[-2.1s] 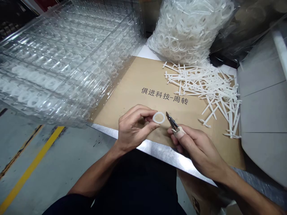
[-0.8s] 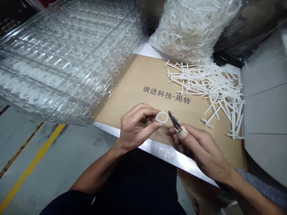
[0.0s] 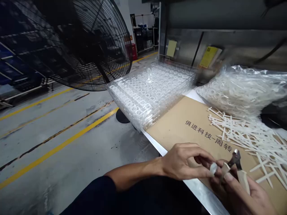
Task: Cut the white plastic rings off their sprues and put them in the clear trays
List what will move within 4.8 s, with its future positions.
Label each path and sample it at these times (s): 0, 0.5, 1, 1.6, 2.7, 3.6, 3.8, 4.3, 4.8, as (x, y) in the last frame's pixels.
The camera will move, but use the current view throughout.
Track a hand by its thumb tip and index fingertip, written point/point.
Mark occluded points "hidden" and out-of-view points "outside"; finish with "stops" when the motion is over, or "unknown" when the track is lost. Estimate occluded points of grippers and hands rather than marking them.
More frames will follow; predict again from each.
side cutters with beige handles: hidden hidden hidden (196, 167) (197, 160) (203, 167) (205, 166) (209, 167) (220, 168)
white plastic ring: (213, 168) (122, 79) (123, 79) hidden hidden hidden hidden hidden hidden
white plastic ring: hidden hidden hidden hidden hidden (196, 129) (195, 133) (192, 138) (192, 138)
left hand: (218, 183)/(215, 166) (125, 84)/(125, 80) (125, 82)/(125, 79) (227, 128)/(228, 117) outside (201, 132)/(197, 128) (201, 137)/(196, 135) (195, 142)/(198, 137) (193, 142)/(193, 137)

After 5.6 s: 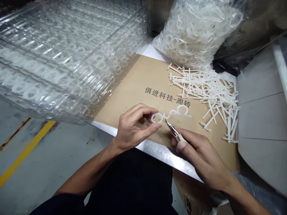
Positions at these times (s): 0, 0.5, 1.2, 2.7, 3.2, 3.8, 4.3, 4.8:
side cutters with beige handles: (175, 132) (174, 132) (175, 132) (175, 132) (176, 127) (181, 123) (186, 117) (188, 117)
white plastic ring: (157, 118) (158, 119) (160, 121) (160, 122) (159, 120) (161, 124) (167, 133) (168, 134)
white plastic ring: (183, 110) (184, 111) (185, 113) (186, 114) (190, 127) hidden hidden hidden
white plastic sprue: (176, 113) (179, 117) (180, 120) (181, 121) (181, 123) hidden hidden hidden
left hand: (161, 124)/(160, 114) (162, 126)/(160, 115) (162, 127)/(162, 116) (164, 127)/(163, 118) (162, 126)/(161, 115) (168, 135)/(161, 121) (174, 148)/(169, 131) (171, 146)/(171, 130)
right hand: (177, 139)/(173, 147) (175, 139)/(169, 142) (175, 138)/(171, 144) (175, 138)/(172, 145) (177, 132)/(174, 144) (178, 133)/(170, 132) (171, 135)/(172, 126) (174, 132)/(172, 125)

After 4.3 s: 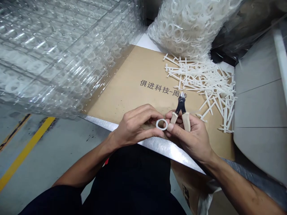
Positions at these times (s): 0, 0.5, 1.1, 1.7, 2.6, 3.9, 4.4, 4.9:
white plastic ring: (162, 124) (163, 125) (163, 125) (164, 126) (159, 121) (16, 132) outside outside
left hand: (168, 138)/(163, 122) (166, 137)/(166, 121) (167, 137)/(165, 121) (167, 138)/(165, 124) (164, 132)/(160, 118) (11, 139)/(33, 110) outside outside
right hand: (165, 126)/(167, 117) (169, 123)/(167, 116) (167, 123)/(167, 118) (167, 124)/(167, 117) (174, 121)/(169, 115) unknown

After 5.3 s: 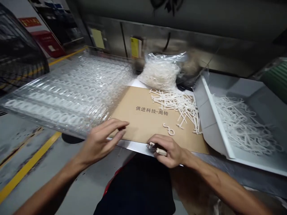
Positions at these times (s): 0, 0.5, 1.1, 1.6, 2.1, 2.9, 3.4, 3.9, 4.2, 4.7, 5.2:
side cutters with beige handles: (156, 149) (150, 171) (154, 160) (163, 132) (159, 130) (159, 131) (159, 131) (159, 131) (159, 131) (160, 131) (159, 128)
white plastic ring: (171, 132) (171, 132) (156, 115) (152, 115) (146, 121) (149, 124) (149, 125) (150, 125) (150, 125) (150, 125) (148, 124)
white plastic sprue: (166, 127) (170, 122) (163, 116) (158, 115) (156, 116) (161, 120) (162, 121) (162, 122) (162, 122) (169, 128) (169, 128)
left hand: (121, 131)/(128, 124) (172, 128)/(167, 124) (160, 119)/(161, 112) (151, 117)/(151, 114) (146, 125)/(144, 120) (149, 128)/(147, 122) (149, 128)/(148, 123) (149, 129)/(148, 123) (150, 129)/(148, 123) (151, 129)/(149, 123) (149, 128)/(146, 122)
right hand: (156, 154)/(147, 147) (158, 170)/(147, 161) (160, 163)/(150, 156) (165, 139)/(157, 132) (161, 134)/(156, 136) (160, 134)/(160, 142) (160, 134)/(160, 142) (160, 135)/(160, 142) (160, 134)/(161, 142) (160, 133)/(161, 143) (161, 132)/(158, 139)

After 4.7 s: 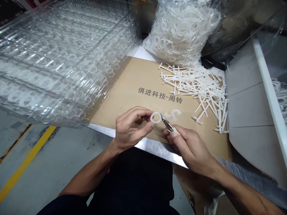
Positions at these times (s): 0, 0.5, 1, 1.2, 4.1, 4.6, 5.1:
side cutters with beige handles: (169, 125) (168, 122) (168, 122) (168, 122) (179, 144) (177, 104) (166, 104)
left hand: (156, 122)/(154, 115) (153, 121)/(150, 113) (154, 122)/(150, 114) (154, 122)/(150, 114) (74, 163)/(72, 171) (107, 165)/(121, 169) (191, 182)/(213, 175)
right hand: (169, 130)/(169, 142) (170, 128)/(165, 135) (170, 128)/(170, 139) (170, 129)/(170, 139) (184, 156)/(181, 146) (173, 112)/(174, 102) (166, 110)/(168, 100)

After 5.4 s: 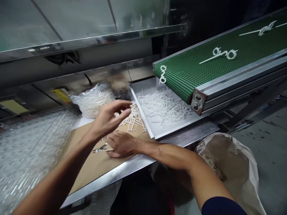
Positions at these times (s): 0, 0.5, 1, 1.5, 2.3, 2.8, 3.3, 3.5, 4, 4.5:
side cutters with beige handles: (103, 149) (110, 152) (109, 149) (109, 147) (116, 140) (121, 135) (122, 137) (120, 136) (119, 137) (103, 151)
white sprue with two rings: (163, 75) (163, 88) (162, 97) (119, 99) (81, 166) (86, 164) (87, 164) (82, 165) (77, 160) (80, 152)
left hand: (131, 111)/(133, 105) (156, 106)/(157, 106) (164, 96)/(163, 96) (117, 97)/(115, 98) (84, 164)/(86, 162) (82, 164)/(86, 162) (86, 165)/(89, 158) (85, 166)/(88, 161) (81, 162)/(80, 158) (86, 158)/(85, 152)
right hand: (107, 152)/(109, 143) (109, 154)/(114, 151) unknown

